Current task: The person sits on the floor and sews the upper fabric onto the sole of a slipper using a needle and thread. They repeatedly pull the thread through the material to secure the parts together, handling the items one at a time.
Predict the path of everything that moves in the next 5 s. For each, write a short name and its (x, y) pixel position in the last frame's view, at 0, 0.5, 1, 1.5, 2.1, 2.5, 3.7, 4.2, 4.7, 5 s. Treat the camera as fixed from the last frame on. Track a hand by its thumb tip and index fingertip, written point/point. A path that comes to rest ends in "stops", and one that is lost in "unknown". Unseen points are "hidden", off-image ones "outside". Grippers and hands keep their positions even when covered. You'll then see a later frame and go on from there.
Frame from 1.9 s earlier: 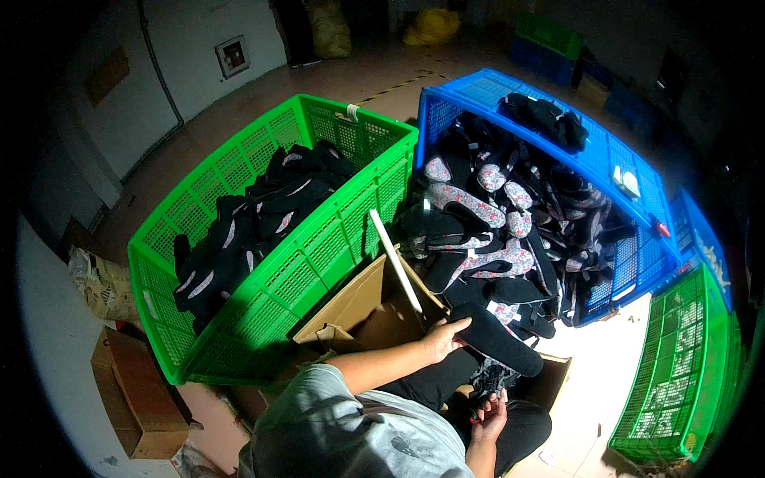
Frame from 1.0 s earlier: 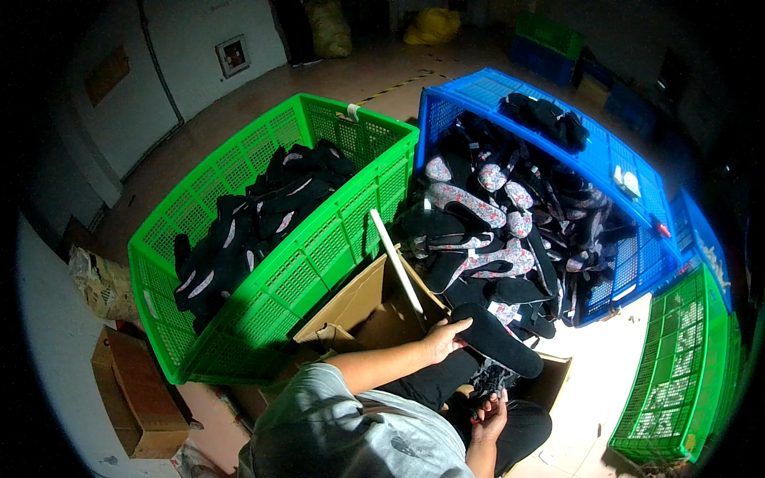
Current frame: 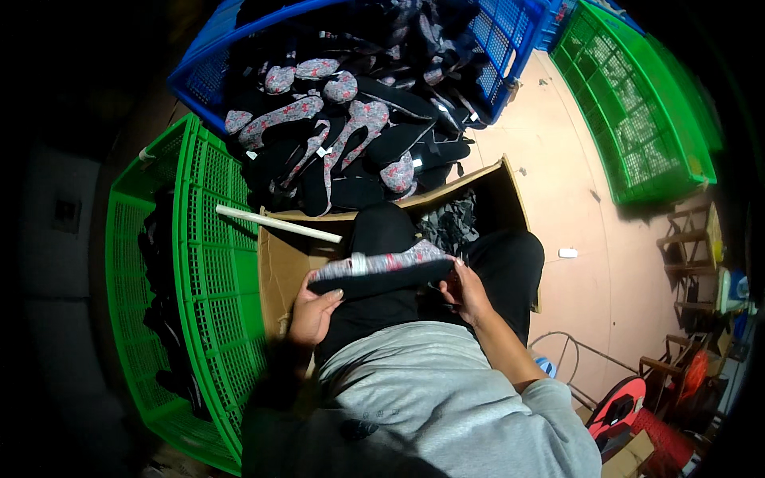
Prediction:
floral slipper with black sole: (382, 271) (374, 301) (381, 310) stops
small red-handled scissors: (452, 287) (442, 290) hidden hidden hidden (444, 289) (433, 285) stops
left hand: (337, 292)/(330, 271) (319, 302)/(331, 303) (414, 295)/(421, 276) (427, 293)/(427, 280) (426, 293)/(423, 285) (428, 277)/(425, 276) (430, 268)/(429, 268) stops
right hand: (458, 259)/(443, 261) (435, 282)/(433, 265) (427, 289)/(426, 268) (424, 289)/(420, 269) (437, 282)/(433, 275) (449, 281)/(441, 280) (433, 280)/(436, 289) stops

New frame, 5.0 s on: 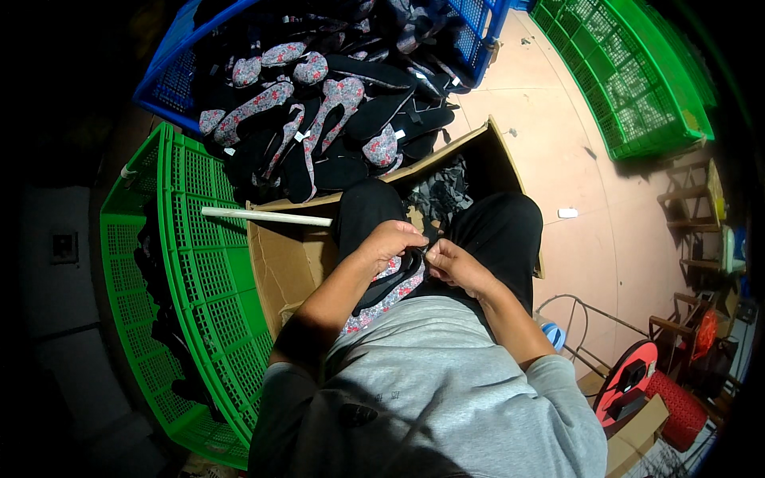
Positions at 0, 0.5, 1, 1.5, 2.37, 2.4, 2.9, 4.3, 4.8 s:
left hand: (426, 240)/(424, 241) (410, 228)/(416, 223) (409, 269)/(422, 261) (403, 253)/(404, 248) (404, 252)/(404, 247) (404, 252)/(404, 247) (405, 252)/(405, 247) (406, 263)/(410, 259) (408, 266)/(410, 261)
right hand: (428, 253)/(431, 261) (437, 255)/(439, 262) (439, 253)/(438, 260) (425, 267)/(424, 262) (418, 267)/(424, 259) (418, 267)/(424, 259) (420, 264)/(426, 258) (441, 249)/(435, 250) (435, 261)/(438, 259)

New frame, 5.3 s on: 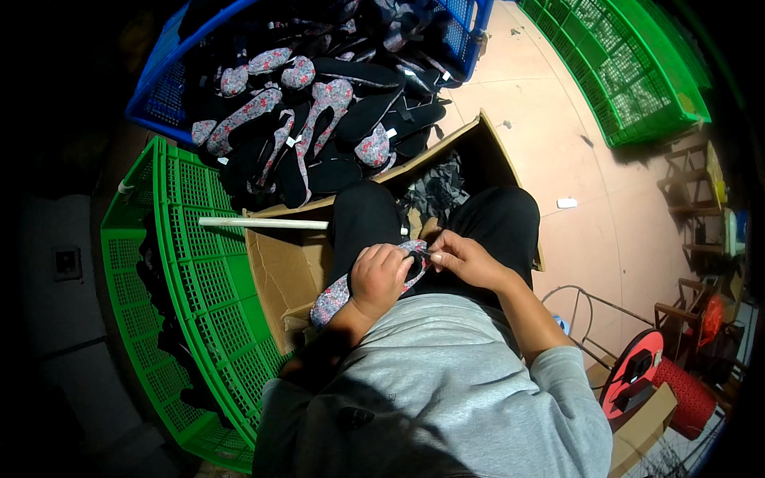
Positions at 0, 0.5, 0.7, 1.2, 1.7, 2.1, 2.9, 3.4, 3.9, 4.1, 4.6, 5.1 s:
small red-handled scissors: (430, 256) (430, 256) (430, 256) (431, 256) (431, 255) (431, 263) (439, 264) (433, 269) (434, 274) (436, 277) stops
right hand: (433, 258)/(437, 255) (434, 265)/(442, 253) (434, 265)/(443, 250) (433, 263)/(441, 245) (431, 262)/(437, 251) (434, 260)/(431, 257) (446, 257)/(440, 257) (443, 265)/(435, 267) (441, 270)/(432, 274) stops

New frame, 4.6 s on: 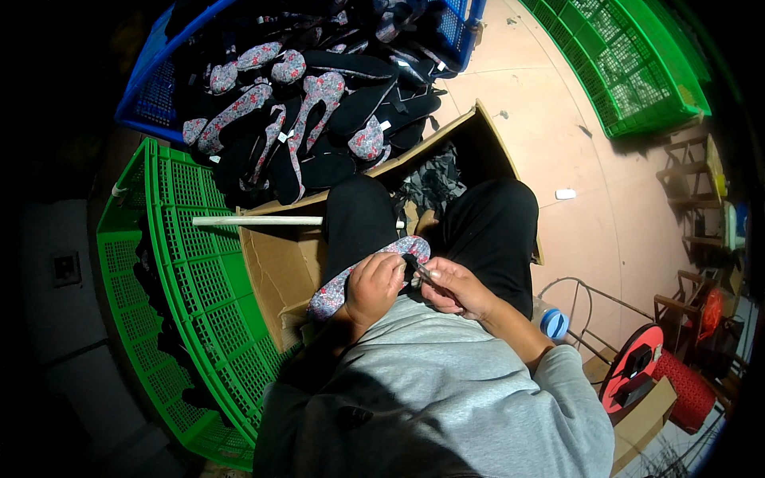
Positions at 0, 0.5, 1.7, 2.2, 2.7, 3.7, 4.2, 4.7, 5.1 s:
small red-handled scissors: (429, 277) (432, 277) (429, 276) (428, 276) (437, 260) (433, 274) stops
left hand: (402, 268)/(400, 261) (403, 264)/(399, 249) (406, 263)/(406, 257) (406, 269)/(403, 268) (419, 259)/(415, 248) (409, 264)/(409, 254) (409, 263)/(409, 254) unknown
right hand: (434, 270)/(422, 276) (436, 264)/(422, 274) (430, 263)/(422, 276) (428, 263)/(427, 280) (443, 249)/(434, 264) (436, 262)/(428, 276) stops

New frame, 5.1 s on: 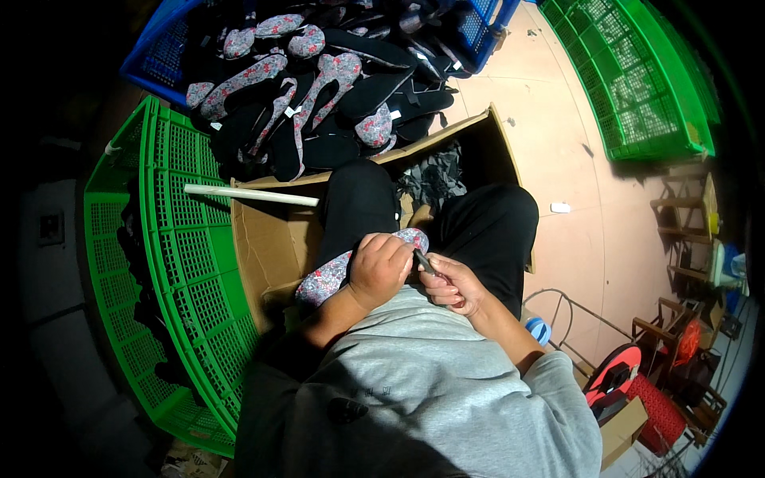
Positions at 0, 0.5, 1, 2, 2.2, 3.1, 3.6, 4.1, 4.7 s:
small red-handled scissors: (429, 266) (444, 252) (439, 244) (447, 245) (445, 244) (429, 254) stops
right hand: (435, 257)/(428, 267) (452, 240)/(437, 251) (427, 242)/(435, 243) (441, 239)/(446, 242) (435, 240)/(440, 243) (437, 251)/(434, 248) (426, 261)/(428, 261) (424, 263)/(431, 257) (422, 262)/(430, 255)

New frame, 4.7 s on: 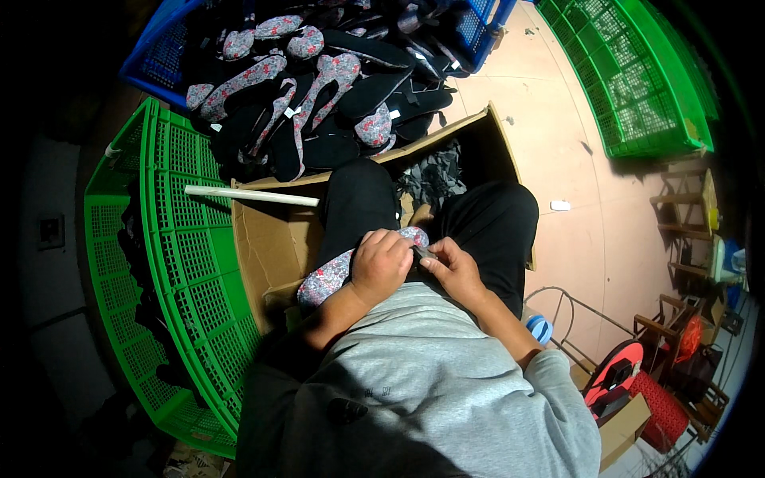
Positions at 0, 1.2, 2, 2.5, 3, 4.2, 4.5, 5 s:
small red-handled scissors: (426, 255) (438, 245) (438, 242) (448, 250) (446, 247) stops
left hand: (409, 251)/(410, 244) (422, 245)/(418, 241) (422, 234)/(417, 229) (419, 235)/(415, 230) (419, 236)/(416, 230) stops
right hand: (423, 261)/(430, 254) (430, 242)/(430, 248) (421, 246)/(424, 247) (439, 239)/(444, 250) (437, 241)/(440, 239) stops

